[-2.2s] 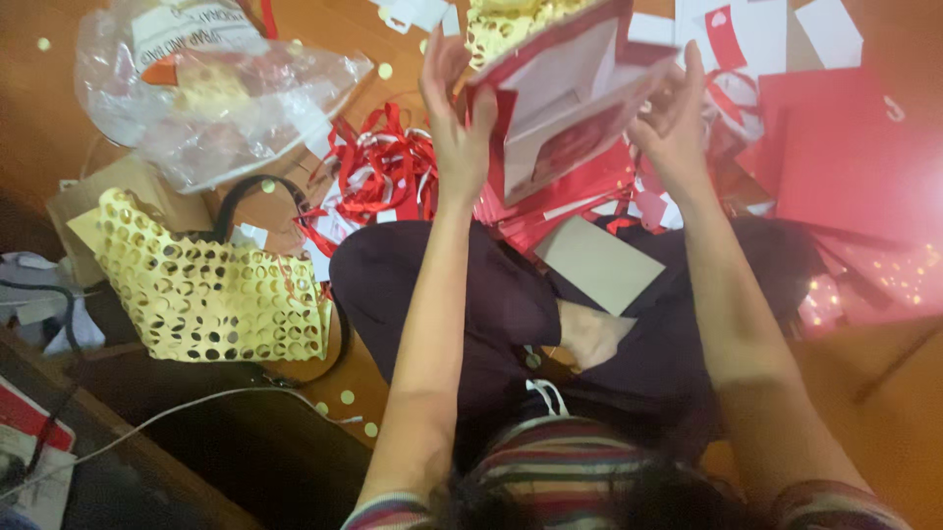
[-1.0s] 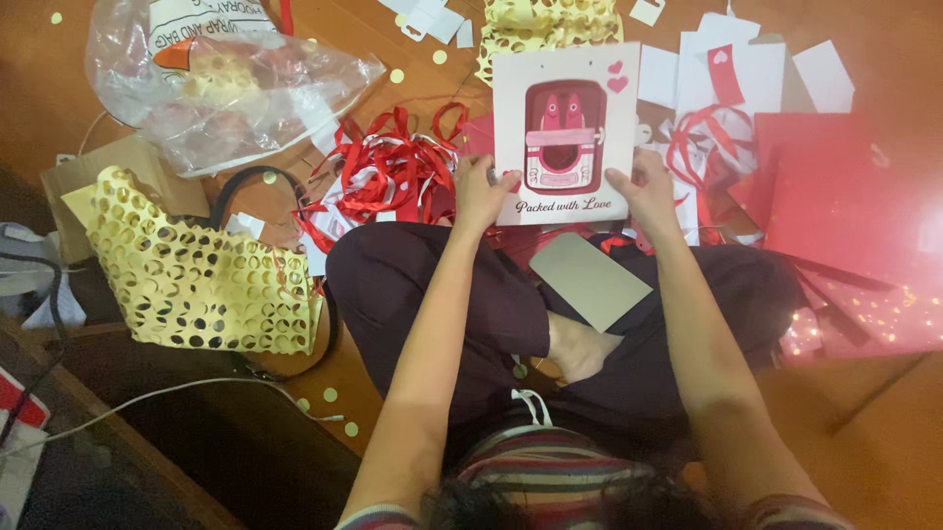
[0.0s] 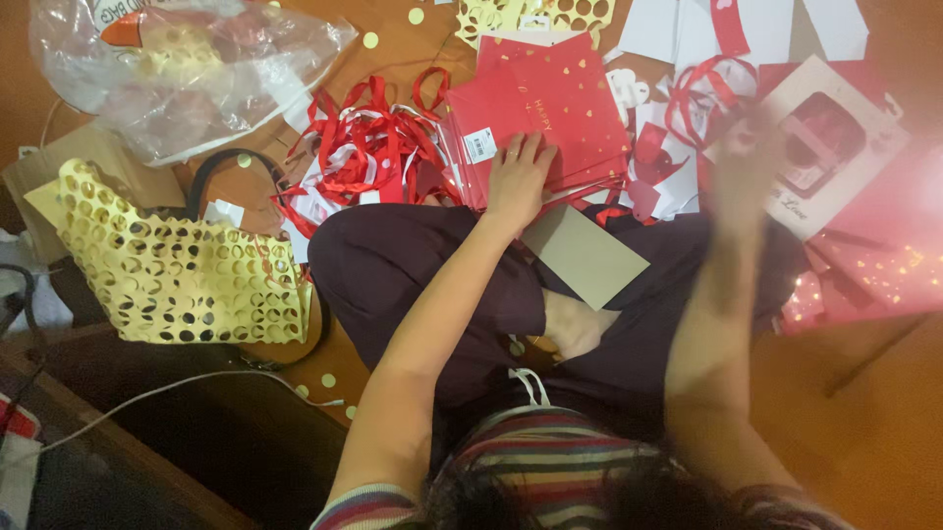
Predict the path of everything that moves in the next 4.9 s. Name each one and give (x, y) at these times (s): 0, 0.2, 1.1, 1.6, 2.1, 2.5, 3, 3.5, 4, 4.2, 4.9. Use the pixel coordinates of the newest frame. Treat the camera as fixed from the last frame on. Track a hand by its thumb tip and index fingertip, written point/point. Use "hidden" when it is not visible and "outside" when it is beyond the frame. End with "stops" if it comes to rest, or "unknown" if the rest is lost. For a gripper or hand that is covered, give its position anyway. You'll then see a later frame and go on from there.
red Valentine's gift bag with gold hearts: (536, 121) (543, 122) (529, 127) (596, 138) (569, 183) (543, 164) (536, 164) (553, 172) (543, 167) (544, 167) (539, 113)
grey and white cardboard insert: (586, 256) (586, 256) (586, 256) (586, 256) (586, 256) (558, 271) (566, 274) (617, 224) (764, 140) (751, 189) (547, 186)
left hand: (546, 192)/(552, 146) (548, 196)/(556, 151) (565, 159)/(548, 150) (582, 202)/(587, 189) (551, 186)/(565, 154) (509, 142)/(524, 117) (480, 141)/(499, 109) (495, 148)/(513, 113) (492, 137)/(502, 114) (490, 131)/(501, 107) (529, 162)/(524, 144)
right hand: (707, 132)/(729, 108) (617, 141)/(630, 121) (585, 172)/(581, 155) (577, 190)/(578, 181) (560, 203)/(560, 201) (575, 262)/(588, 262) (575, 258)/(587, 238) (662, 216)/(670, 211) (787, 180)/(828, 153) (763, 230)/(776, 216) (538, 264)/(560, 241)

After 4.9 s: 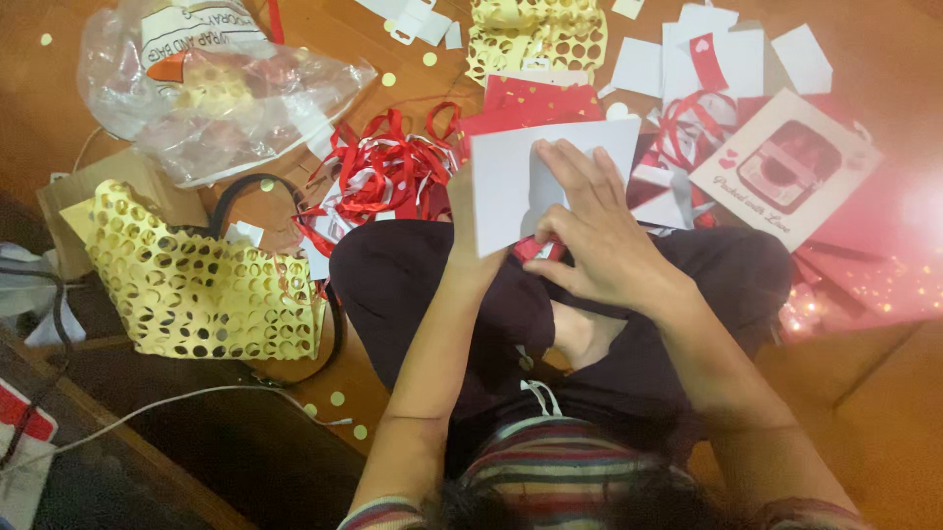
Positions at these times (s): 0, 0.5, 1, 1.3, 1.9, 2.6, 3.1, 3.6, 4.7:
red Valentine's gift bag with gold hearts: (538, 125) (556, 154) (558, 170) (557, 187) (567, 179) (556, 191) (552, 187) (552, 169) (565, 161)
grey and white cardboard insert: (548, 180) (519, 226) (559, 181) hidden hidden hidden hidden hidden hidden
left hand: (529, 173)/(524, 158) (535, 169)/(536, 147) (528, 151)/(534, 142) (542, 143)/(544, 136) (530, 124)/(531, 113) (511, 156)/(525, 136) (509, 151)/(519, 134) (512, 135)/(512, 123) (530, 164)/(485, 107)
right hand: (541, 263)/(561, 239) (597, 191)/(581, 171) (623, 201)/(618, 195) (526, 185)/(525, 173) (517, 156)/(527, 146) (495, 174)/(506, 162) (482, 172)/(495, 159) (520, 174)/(526, 165) (601, 175)/(648, 105)

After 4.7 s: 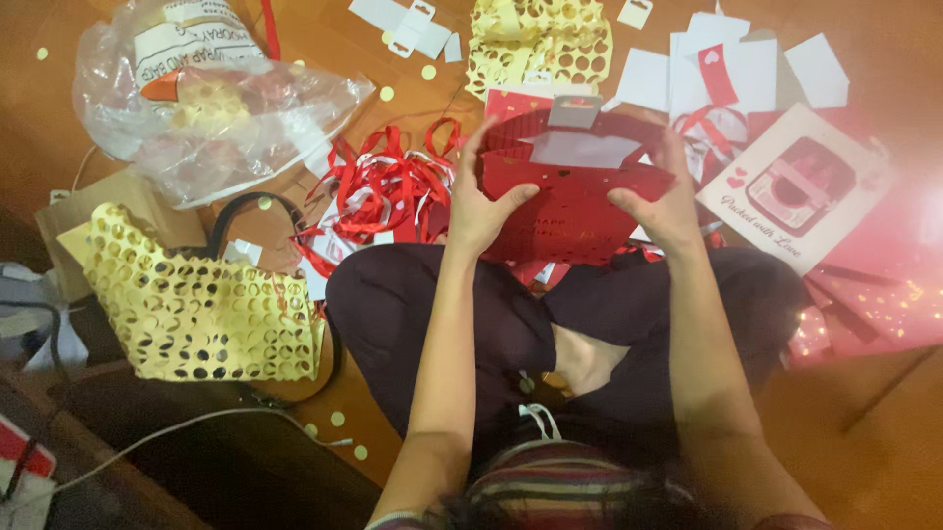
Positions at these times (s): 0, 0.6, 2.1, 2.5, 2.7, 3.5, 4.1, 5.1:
red Valentine's gift bag with gold hearts: (572, 184) (554, 182) (550, 149) (551, 138) (553, 158) (828, 191) stops
red Valentine's gift bag with gold hearts: (473, 147) (473, 147) (473, 147) (473, 147) (473, 147) (473, 147) (530, 149) (526, 167)
left hand: (535, 188)/(489, 129) (521, 200)/(506, 182) (516, 189)/(491, 171) (499, 176)/(491, 170) (505, 176)/(490, 155) (556, 224)/(560, 196) (555, 213)/(558, 195) (595, 209)/(558, 186)
right hand: (609, 197)/(659, 125) (589, 208)/(616, 167) (592, 191)/(607, 193) (587, 191)/(605, 174) (594, 191)/(619, 157) (637, 177)/(651, 157) (598, 184)/(617, 159) (565, 250)/(568, 249)

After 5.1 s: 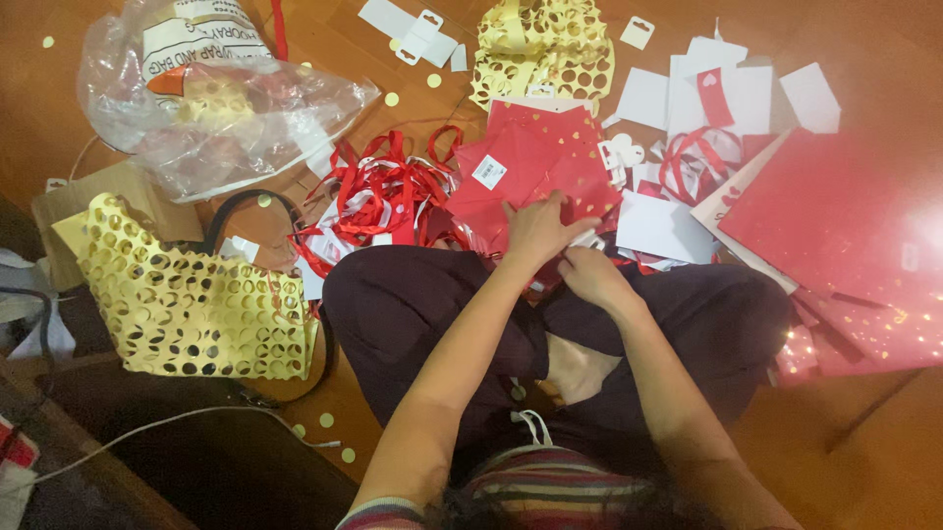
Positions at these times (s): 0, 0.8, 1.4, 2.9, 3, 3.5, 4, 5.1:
red Valentine's gift bag with gold hearts: (533, 180) (556, 202) (533, 208) (497, 168) (523, 172) (518, 181) (535, 191) (556, 201)
grey and white cardboard insert: (665, 228) (665, 228) hidden (584, 155) (608, 159) (582, 204) (561, 173) hidden
left hand: (598, 222)/(561, 198) (592, 255)/(592, 244) (557, 207)/(556, 187) (590, 212)/(578, 151) (573, 198)/(573, 159) (568, 217)/(567, 167) (520, 214)/(512, 191) (515, 260)/(510, 188)
right hand: (566, 262)/(569, 261) (562, 257)/(561, 247) (620, 229)/(605, 231) (569, 244)/(575, 191) (582, 217)/(605, 149) (624, 169)/(628, 149) (607, 182)/(623, 184) (537, 187)/(534, 171)

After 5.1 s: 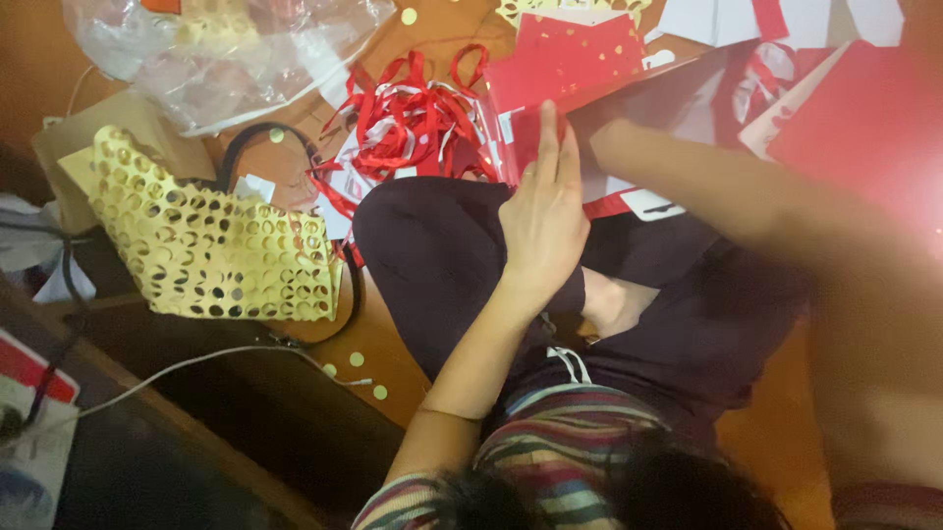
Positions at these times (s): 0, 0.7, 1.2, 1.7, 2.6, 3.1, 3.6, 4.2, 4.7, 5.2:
red Valentine's gift bag with gold hearts: (626, 132) (657, 161) (641, 153) (654, 174) (681, 160) (647, 120) (623, 89) (867, 126) (898, 119) (898, 119)
red Valentine's gift bag with gold hearts: (560, 74) (560, 74) (560, 74) (560, 74) (560, 74) (560, 74) (560, 74) (560, 74) (587, 100) (583, 105)
left hand: (561, 207)/(560, 124) (567, 204)/(561, 123) (576, 176)/(556, 120) (596, 175)/(580, 118) (580, 175)/(548, 82) (581, 152)/(564, 100) (558, 126)/(545, 106) (588, 153)/(572, 154) (593, 165)/(600, 133) (611, 135)/(586, 138)
right hand: (570, 132)/(567, 114) (535, 177)/(545, 121) (548, 200)/(549, 181) (593, 189)/(595, 186) (673, 173)/(692, 116) (638, 162)/(655, 131) (652, 132)/(660, 130) (904, 122)/(934, 110) (643, 129)/(660, 105) (614, 151)/(616, 153)

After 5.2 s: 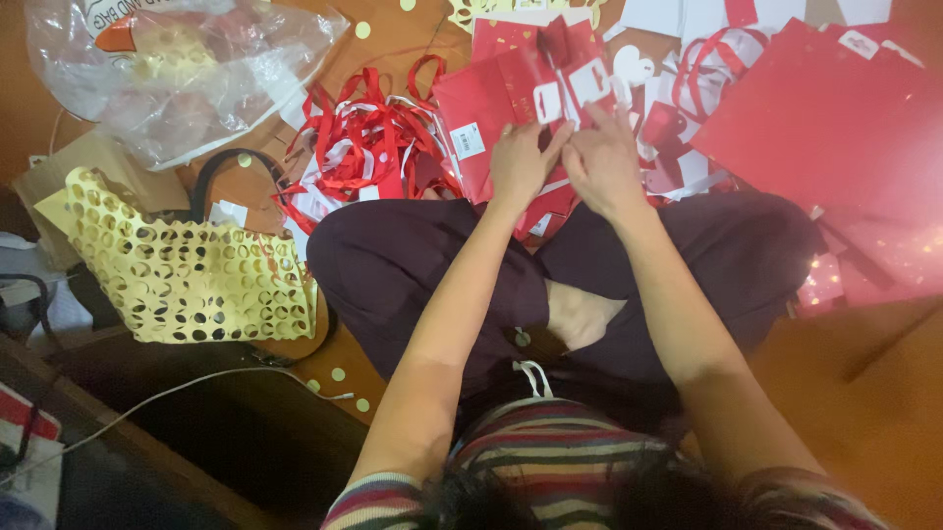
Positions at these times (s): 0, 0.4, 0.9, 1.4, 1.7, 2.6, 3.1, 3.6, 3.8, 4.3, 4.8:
red Valentine's gift bag with gold hearts: (523, 106) (521, 113) (551, 140) (608, 139) (617, 114) outside (478, 86) (446, 133) (438, 118) (460, 133) (488, 121)
grey and white cardboard insert: (653, 16) (653, 16) (653, 16) (653, 16) (653, 16) outside (599, 100) (596, 137) (606, 108) (605, 100) (615, 129)
left hand: (567, 128)/(545, 131) (560, 143)/(551, 139) (588, 206)/(585, 197) (550, 170)/(549, 163) (521, 123)/(523, 105) (503, 103)/(510, 86) (530, 131)/(536, 79) (510, 143)/(533, 86) (510, 144)/(525, 63) (515, 171)/(542, 80) (492, 152)/(530, 71)
right hand: (567, 147)/(571, 148) (567, 173)/(575, 176) (553, 189)/(545, 173) (524, 190)/(522, 171) (696, 115)/(669, 127) outside (566, 153)/(562, 103) (649, 91)/(653, 65) (610, 146)/(625, 90) (626, 121)/(634, 44) (756, 116)/(773, 100)

